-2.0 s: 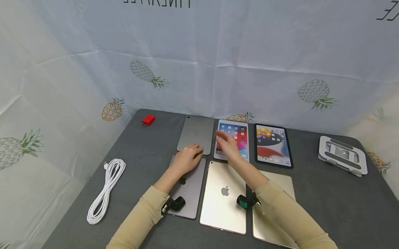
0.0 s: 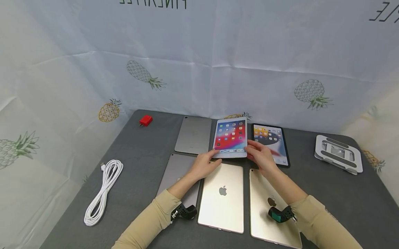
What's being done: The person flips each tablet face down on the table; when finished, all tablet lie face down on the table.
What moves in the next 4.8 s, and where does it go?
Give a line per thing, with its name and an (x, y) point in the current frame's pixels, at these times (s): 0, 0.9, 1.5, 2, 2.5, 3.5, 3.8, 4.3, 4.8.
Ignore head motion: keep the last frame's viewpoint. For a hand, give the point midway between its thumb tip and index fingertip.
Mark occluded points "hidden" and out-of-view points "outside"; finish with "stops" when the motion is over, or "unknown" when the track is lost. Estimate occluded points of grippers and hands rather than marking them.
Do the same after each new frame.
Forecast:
gold tablet with white bezel: (231, 138) (229, 132) (224, 131) (221, 132) (223, 137) (230, 141) stops
left hand: (221, 156) (227, 152) (224, 135) (217, 137) (209, 141) (216, 157) (216, 160) stops
right hand: (248, 144) (235, 131) (226, 137) (229, 149) (238, 155) (247, 159) stops

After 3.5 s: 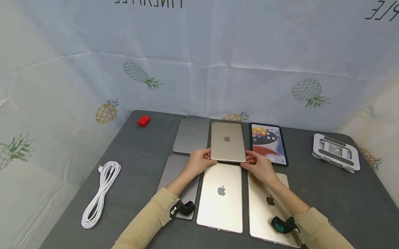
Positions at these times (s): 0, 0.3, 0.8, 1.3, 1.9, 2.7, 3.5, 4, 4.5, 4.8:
dark gray tablet with black bezel: (268, 144) (268, 144) (268, 144) (268, 144) (268, 144) (268, 144) (268, 144) (270, 145) (273, 140) (266, 135)
left hand: (214, 157) (214, 160) (213, 160) (213, 161) (219, 154) (254, 160) (260, 163) stops
right hand: (245, 159) (244, 158) (243, 159) (243, 160) (251, 157) (288, 159) (291, 158) (294, 157) (295, 147) (281, 139)

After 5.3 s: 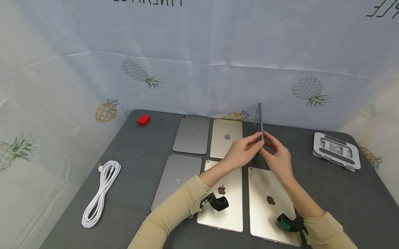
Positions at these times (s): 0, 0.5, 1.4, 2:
dark gray tablet with black bezel: (258, 129) (256, 129) (252, 136) (267, 148)
left hand: (264, 137) (261, 138) (249, 141) (255, 159)
right hand: (263, 139) (257, 149) (264, 157) (283, 168)

